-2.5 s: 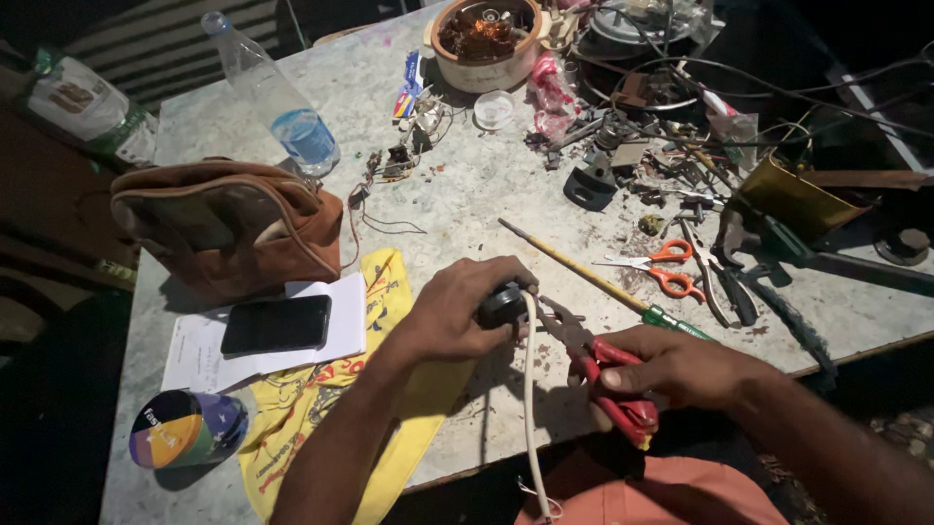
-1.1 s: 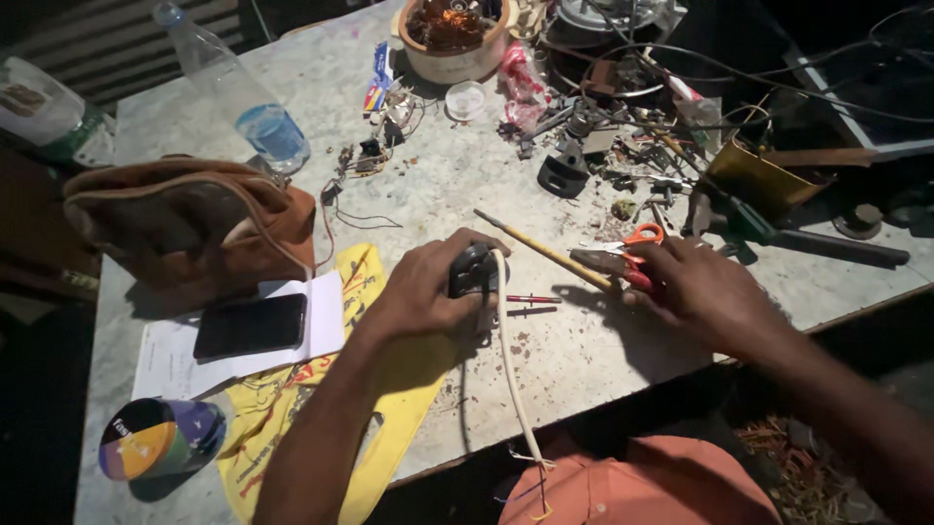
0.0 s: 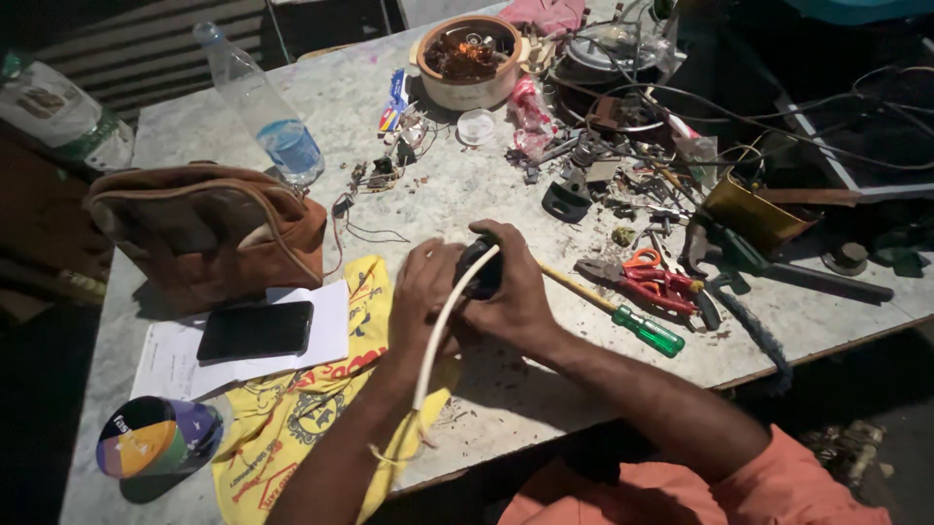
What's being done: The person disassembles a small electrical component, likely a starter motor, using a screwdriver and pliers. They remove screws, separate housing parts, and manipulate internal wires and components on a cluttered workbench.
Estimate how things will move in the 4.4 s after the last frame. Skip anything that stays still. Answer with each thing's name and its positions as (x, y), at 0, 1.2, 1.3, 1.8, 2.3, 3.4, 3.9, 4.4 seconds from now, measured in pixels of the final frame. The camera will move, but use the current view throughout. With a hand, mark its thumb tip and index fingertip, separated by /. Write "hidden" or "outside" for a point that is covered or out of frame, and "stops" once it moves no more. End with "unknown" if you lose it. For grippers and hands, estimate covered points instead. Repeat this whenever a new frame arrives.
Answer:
small metal motor with red shaft: (455, 292) (460, 292) (460, 292) (467, 291) (497, 305) (495, 297) (480, 297) (520, 284)
black plastic housing with white cable: (480, 270) (490, 280) (495, 280) (500, 280) (535, 338) (561, 296) (552, 295) (584, 284)
left hand: (468, 293)/(465, 247) (484, 319)/(462, 270) (488, 300)/(461, 269) (486, 301)/(475, 264) (487, 353)/(487, 284) (501, 346)/(482, 264) (493, 336)/(473, 262) (528, 321)/(509, 253)
right hand: (440, 301)/(473, 224) (465, 309)/(485, 270) (468, 315)/(489, 273) (458, 295)/(491, 259) (518, 366)/(536, 328) (577, 328)/(579, 286) (583, 327)/(570, 282) (739, 309)/(748, 254)

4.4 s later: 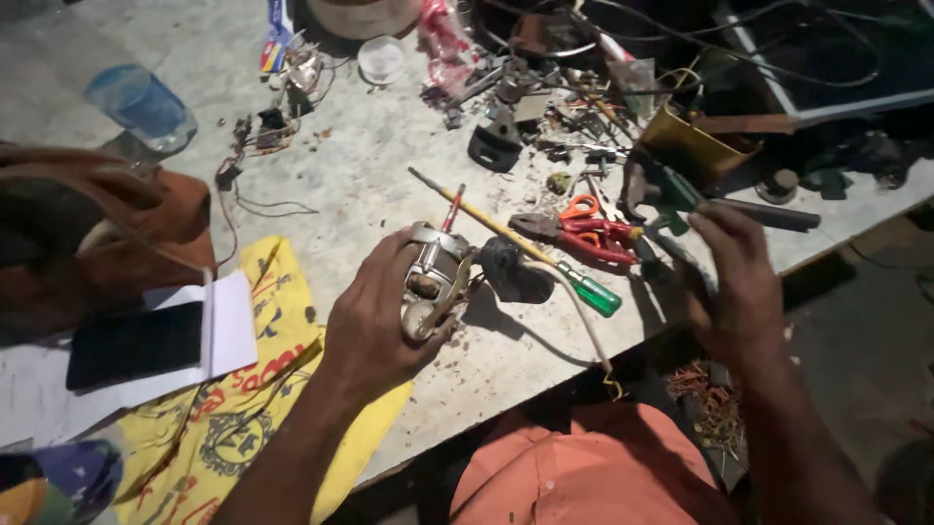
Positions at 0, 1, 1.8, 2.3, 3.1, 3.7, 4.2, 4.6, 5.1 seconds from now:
long yellow screwdriver with green handle: (518, 244) (539, 229) (567, 336) (565, 349) (539, 350) (549, 364) (552, 363) (554, 365) (551, 371)
small metal motor with red shaft: (435, 280) (420, 292) (403, 272) (413, 261) (386, 257) (383, 259) (398, 256) (413, 249) (421, 248)
black plastic housing with white cable: (512, 271) (501, 292) (479, 271) (486, 265) (459, 257) (458, 259) (471, 251) (486, 246) (493, 245)
left hand: (450, 320)/(415, 244) (434, 339)/(402, 264) (421, 323)/(387, 246) (442, 322)/(382, 241) (420, 305)/(371, 238) (425, 314)/(365, 238) (436, 308)/(378, 233) (449, 300)/(392, 224) (455, 304)/(402, 224)
right hand: (685, 275)/(696, 217) (568, 289)/(568, 251) (625, 409)/(621, 370) (628, 419)/(620, 376) (604, 411)/(583, 374) (621, 428)/(597, 382) (622, 419)/(607, 384) (633, 418)/(611, 379) (624, 426)/(610, 383)

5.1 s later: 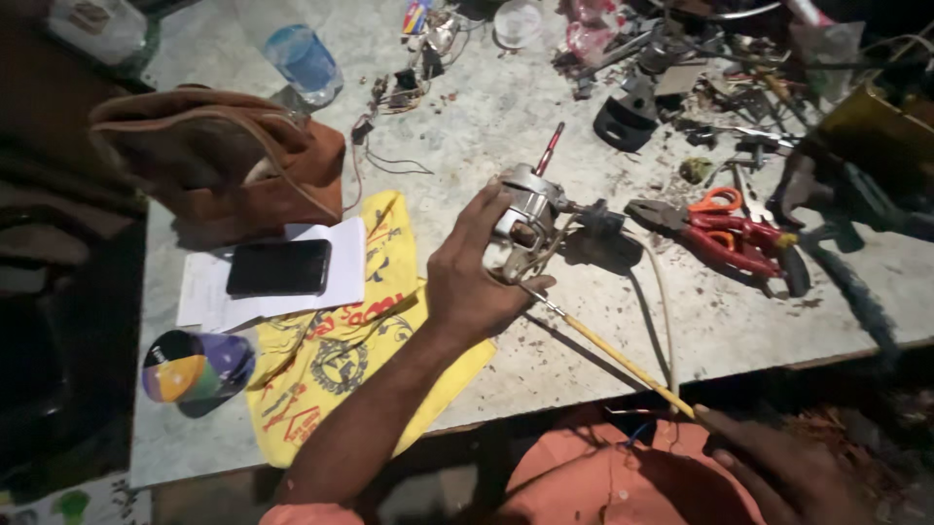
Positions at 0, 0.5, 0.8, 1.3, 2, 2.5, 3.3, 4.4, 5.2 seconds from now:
long yellow screwdriver with green handle: (642, 375) (647, 384) (669, 392) (668, 399) (670, 385) (661, 380) (647, 375) (651, 370) (648, 365)
small metal motor with red shaft: (522, 219) (548, 216) (556, 215) (552, 217) (541, 220) (539, 214) (539, 215) (533, 222) (509, 234)
black plastic housing with white cable: (601, 226) (624, 224) (635, 223) (641, 229) (622, 228) (624, 223) (618, 227) (611, 237) (589, 248)
left hand: (549, 282)/(508, 191) (568, 267)/(531, 191) (572, 276)/(544, 188) (567, 326)/(565, 300) (548, 328)/(541, 211) (542, 292)/(552, 215) (548, 272)/(540, 207) (544, 268)/(540, 204) (519, 282)/(520, 217)
right hand: (720, 455)/(711, 404) (724, 464)/(709, 417) (743, 467)/(729, 419) (742, 467)/(723, 419) (750, 465)/(738, 415) (741, 461)/(722, 408) (727, 464)/(707, 405) (750, 455)/(721, 395) (772, 491)/(714, 390)

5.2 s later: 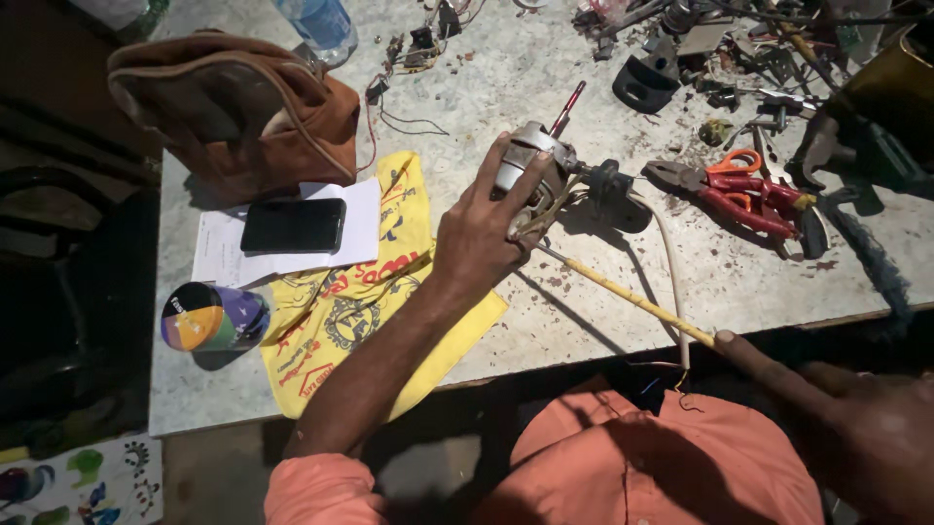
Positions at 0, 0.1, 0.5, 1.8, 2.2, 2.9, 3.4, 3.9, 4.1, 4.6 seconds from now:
long yellow screwdriver with green handle: (664, 315) (662, 317) (679, 312) (682, 314) (682, 315) (690, 316) (702, 320) (696, 321) (708, 325) (685, 302)
small metal motor with red shaft: (533, 178) (532, 176) (528, 180) (521, 177) (522, 177) (521, 176) (523, 177) (519, 178) (517, 178) (507, 173)
black plastic housing with white cable: (613, 193) (613, 193) (611, 194) (605, 191) (605, 190) (604, 191) (606, 193) (604, 194) (601, 190) (591, 186)
left hand: (540, 229)/(545, 158) (540, 227)/(544, 158) (540, 228)/(539, 159) (548, 248)/(535, 160) (544, 245)/(536, 160) (548, 249)/(532, 161) (548, 249)/(534, 154) (548, 250)/(531, 154) (542, 247)/(529, 154) (535, 240)/(519, 156)
right hand: (782, 432)/(729, 337) (776, 436)/(723, 336) (812, 409)/(738, 339) (793, 384)/(765, 352) (793, 379)/(754, 348) (816, 423)/(754, 340) (777, 383)/(753, 341) (794, 417)/(760, 338) (801, 385)/(796, 355) (794, 387)/(754, 320)

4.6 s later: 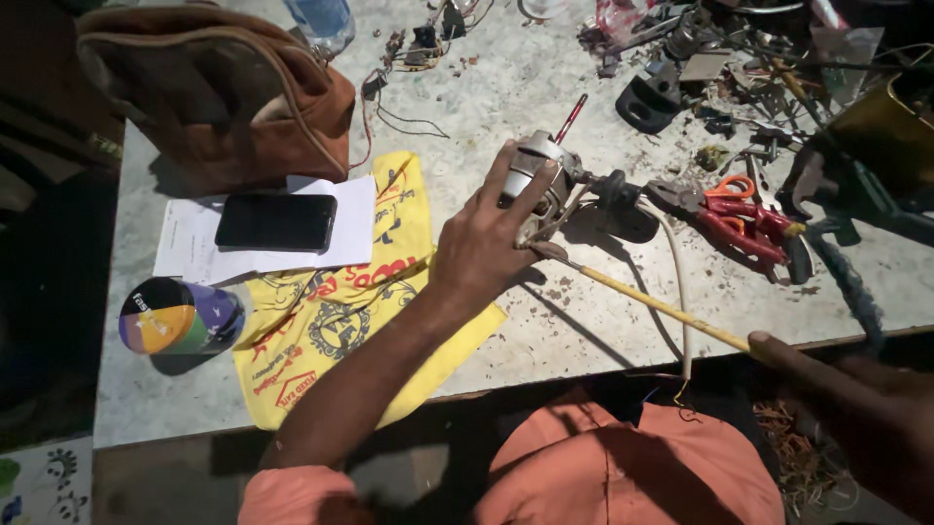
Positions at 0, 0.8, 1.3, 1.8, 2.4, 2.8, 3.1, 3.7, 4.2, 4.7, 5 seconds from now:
long yellow screwdriver with green handle: (695, 322) (708, 340) (712, 335) (711, 321) (705, 339) (711, 339) (707, 342) (721, 345) (725, 339) (727, 325) (729, 325)
left hand: (557, 254)/(553, 168) (543, 254)/(554, 167) (543, 247)/(545, 165) (545, 253)/(545, 165) (552, 251)/(548, 161) (550, 256)/(548, 161) (550, 260)/(551, 163) (546, 262)/(546, 165) (531, 253)/(545, 165) (545, 260)/(539, 165) (539, 264)/(536, 167)
right hand: (801, 411)/(764, 343) (793, 399)/(776, 377) (798, 392)/(783, 379) (808, 416)/(813, 359) (812, 395)/(805, 395) (816, 432)/(813, 377) (822, 451)/(822, 356) (853, 465)/(837, 389) (827, 457)/(830, 351) (838, 402)/(843, 359) (813, 380)/(818, 354)

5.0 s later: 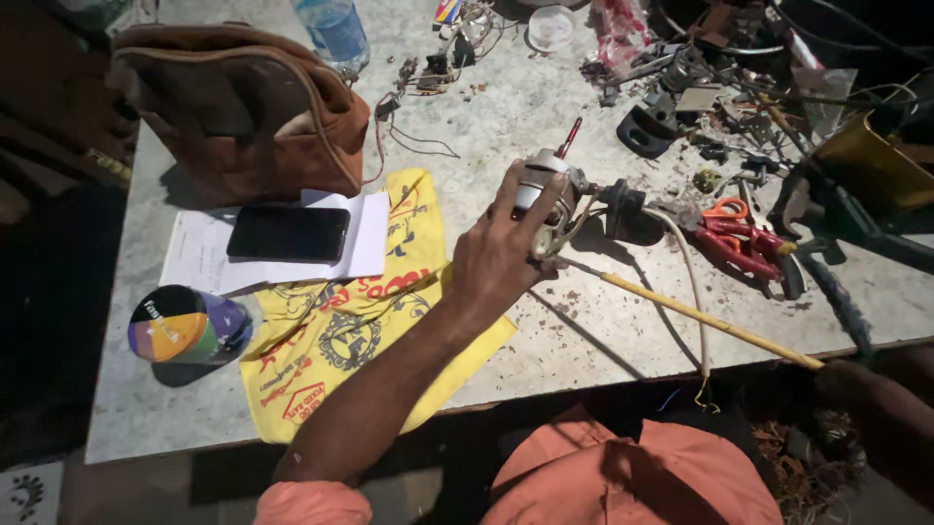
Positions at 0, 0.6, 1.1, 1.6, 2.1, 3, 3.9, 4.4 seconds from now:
long yellow screwdriver with green handle: (736, 332) (739, 321) (735, 319) (731, 313) (705, 295) (758, 223) (775, 225) (775, 225)
small metal motor with red shaft: (546, 200) (546, 204) (552, 203) (556, 201) (547, 204) (547, 195) (589, 201) (588, 198)
black plastic housing with white cable: (628, 210) (631, 216) (636, 213) (640, 212) (631, 213) (631, 196) (662, 223) (664, 214)
left hand: (559, 271)/(561, 179) (563, 274)/(564, 174) (531, 259)/(556, 171) (523, 261)/(554, 171) (511, 257)/(549, 173) (511, 244)/(551, 172) (615, 255)/(620, 165) (593, 234)/(612, 170)
right hand: (817, 384)/(821, 358) (846, 405)/(835, 341) (844, 400)/(839, 357) (834, 370)/(835, 333) (786, 369)/(789, 315) (762, 236)/(777, 205) (703, 275)/(737, 260) (729, 227)/(733, 197)

